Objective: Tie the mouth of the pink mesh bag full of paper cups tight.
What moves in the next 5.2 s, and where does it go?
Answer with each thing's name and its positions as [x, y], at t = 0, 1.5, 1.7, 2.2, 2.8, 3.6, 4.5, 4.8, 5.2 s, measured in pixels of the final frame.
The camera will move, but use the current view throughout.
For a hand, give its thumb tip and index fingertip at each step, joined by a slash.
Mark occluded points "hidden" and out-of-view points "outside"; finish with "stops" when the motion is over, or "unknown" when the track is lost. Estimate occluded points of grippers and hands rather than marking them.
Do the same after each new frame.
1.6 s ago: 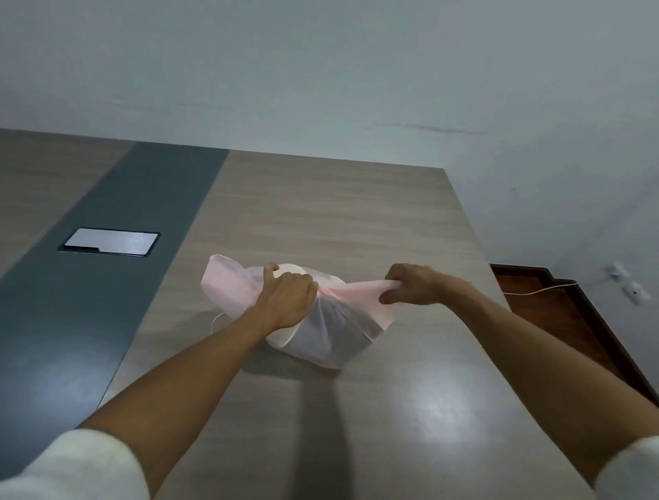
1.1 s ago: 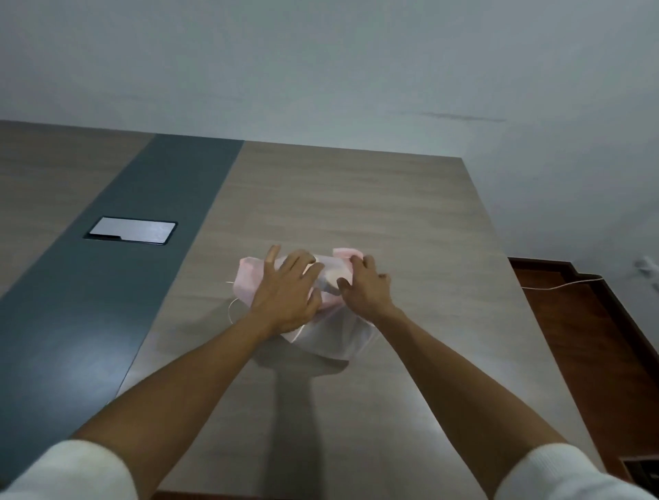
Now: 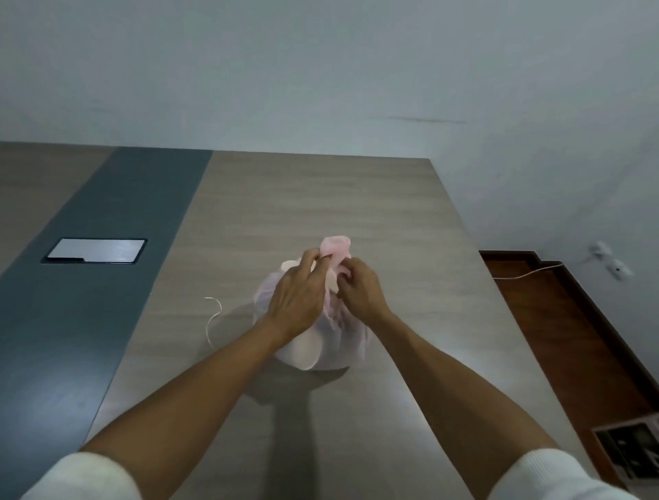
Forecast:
pink mesh bag of paper cups: [314, 320] [320, 347] [323, 339] [310, 323] [305, 328] [310, 351] [308, 355] [312, 350] [308, 349]
left hand: [319, 277]/[326, 255] [316, 254]/[321, 276] [323, 251]/[334, 255] [300, 261]/[304, 269] [257, 281]/[252, 294] [298, 284]/[303, 289] [296, 273]/[317, 290] [313, 293]/[320, 288] [311, 300]/[309, 317]
right hand: [343, 274]/[334, 272] [325, 262]/[320, 270] [330, 253]/[329, 264] [334, 253]/[328, 255] [352, 306]/[369, 317] [323, 289]/[320, 296] [305, 287]/[304, 291] [322, 282]/[320, 292] [331, 265]/[327, 282]

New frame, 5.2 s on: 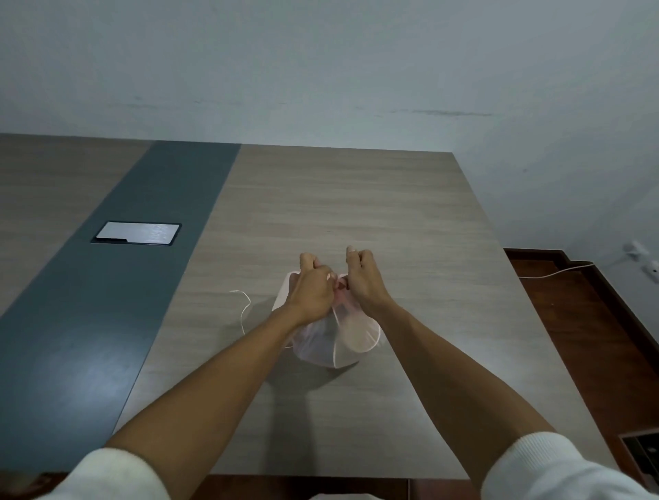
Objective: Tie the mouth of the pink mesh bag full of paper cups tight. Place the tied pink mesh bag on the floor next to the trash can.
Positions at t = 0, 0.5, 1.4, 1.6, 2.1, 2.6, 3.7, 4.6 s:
pink mesh bag of paper cups: [328, 323] [326, 331] [323, 315] [326, 316] [359, 311] [532, 361] outside outside
left hand: [332, 277]/[330, 293] [321, 281]/[331, 286] [283, 280]/[264, 282] [287, 305]/[273, 305] [317, 294]/[313, 287] [481, 315]/[471, 296] outside outside
right hand: [351, 245]/[347, 262] [323, 298]/[338, 298] [354, 297]/[368, 288] [368, 298]/[373, 297] [410, 310]/[399, 303] [609, 404]/[586, 384] outside outside

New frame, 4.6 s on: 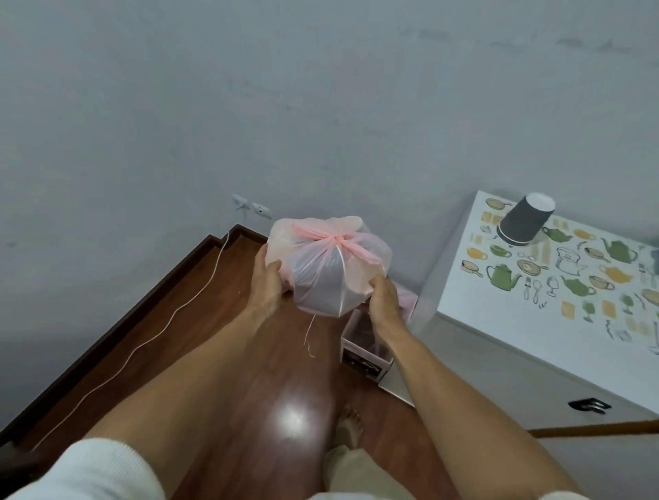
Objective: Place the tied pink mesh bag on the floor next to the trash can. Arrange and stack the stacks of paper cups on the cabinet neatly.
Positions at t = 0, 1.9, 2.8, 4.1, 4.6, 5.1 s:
pink mesh bag of paper cups: [328, 263] [316, 299] [288, 281] hidden hidden hidden
left hand: [280, 263]/[273, 244] [303, 306]/[303, 307] [310, 242]/[305, 239] outside/[655, 255] outside outside
right hand: [370, 278]/[356, 275] [318, 315]/[325, 309] [351, 264]/[352, 257] outside outside outside

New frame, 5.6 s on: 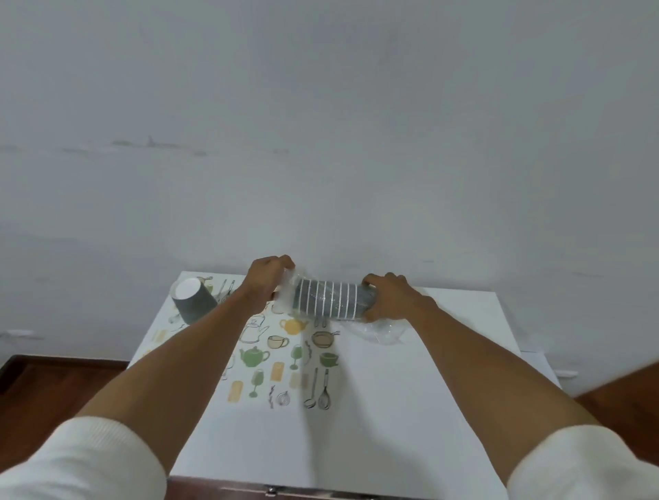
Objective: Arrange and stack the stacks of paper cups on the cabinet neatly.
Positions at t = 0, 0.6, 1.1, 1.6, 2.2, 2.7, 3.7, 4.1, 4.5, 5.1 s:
stack of gray paper cups: [314, 298] [288, 310] [288, 311] [278, 311] [272, 315] [268, 297] [187, 273] [193, 298] stops
stack of gray paper cups: [354, 301] [336, 316] [334, 313] [323, 312] [316, 317] [314, 304] [268, 307] [268, 309] [273, 311] [274, 325]
clear plastic packaging: [340, 303] [326, 315] [334, 313] [331, 313] [345, 315] [341, 305] [286, 306] [288, 309] [298, 308] [326, 317]
left hand: [291, 268]/[288, 269] [255, 312]/[279, 295] [266, 337]/[281, 295] [273, 336]/[277, 293] [279, 337]/[278, 304] [263, 314]/[266, 280] [188, 306]/[167, 276] [193, 338]/[164, 319] [243, 339]/[231, 287] [266, 349]/[263, 307]
right hand: [365, 322]/[365, 288] [364, 344]/[360, 314] [378, 313]/[368, 304] [318, 341]/[311, 270] [314, 343]/[305, 299] [317, 320]/[308, 283] [269, 324]/[272, 290] [268, 333]/[269, 291] [312, 315]/[289, 277] [312, 312]/[326, 311]

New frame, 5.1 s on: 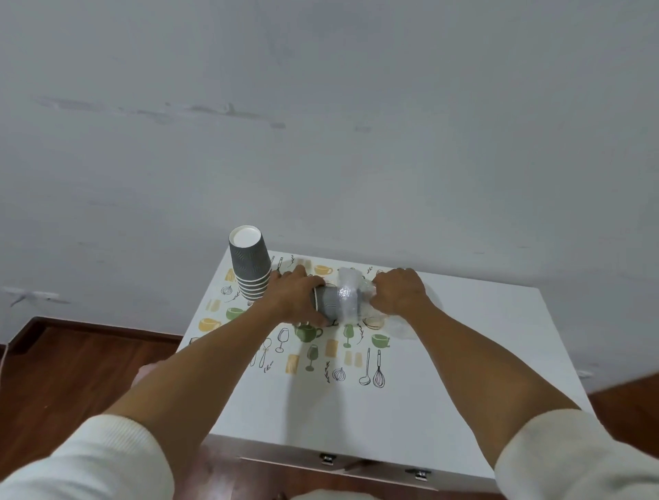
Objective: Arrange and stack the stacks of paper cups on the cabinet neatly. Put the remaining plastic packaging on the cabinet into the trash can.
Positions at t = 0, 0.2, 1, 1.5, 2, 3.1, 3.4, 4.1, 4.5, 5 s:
stack of gray paper cups: [332, 302] [325, 272] [241, 208] [246, 234] stops
clear plastic packaging: [373, 299] [385, 300] [362, 299] [355, 304] [347, 280] [329, 367] [276, 396] [47, 346] [97, 383] [177, 409]
left hand: [330, 324]/[321, 284] [334, 284]/[305, 268] [260, 222]/[225, 210] [271, 287]/[244, 307] [325, 280]/[320, 275] [290, 318]/[310, 332] [263, 406]/[235, 336] [26, 370]/[28, 365] [65, 413]/[69, 403] [162, 428]/[164, 419]
right hand: [372, 292]/[381, 292] [391, 284]/[397, 278] [362, 296]/[363, 271] [350, 271]/[355, 282] [376, 256]/[373, 256] [370, 359]/[362, 351] [327, 350]/[317, 355] [76, 350]/[101, 327] [122, 381]/[129, 377] [190, 407]/[197, 395]

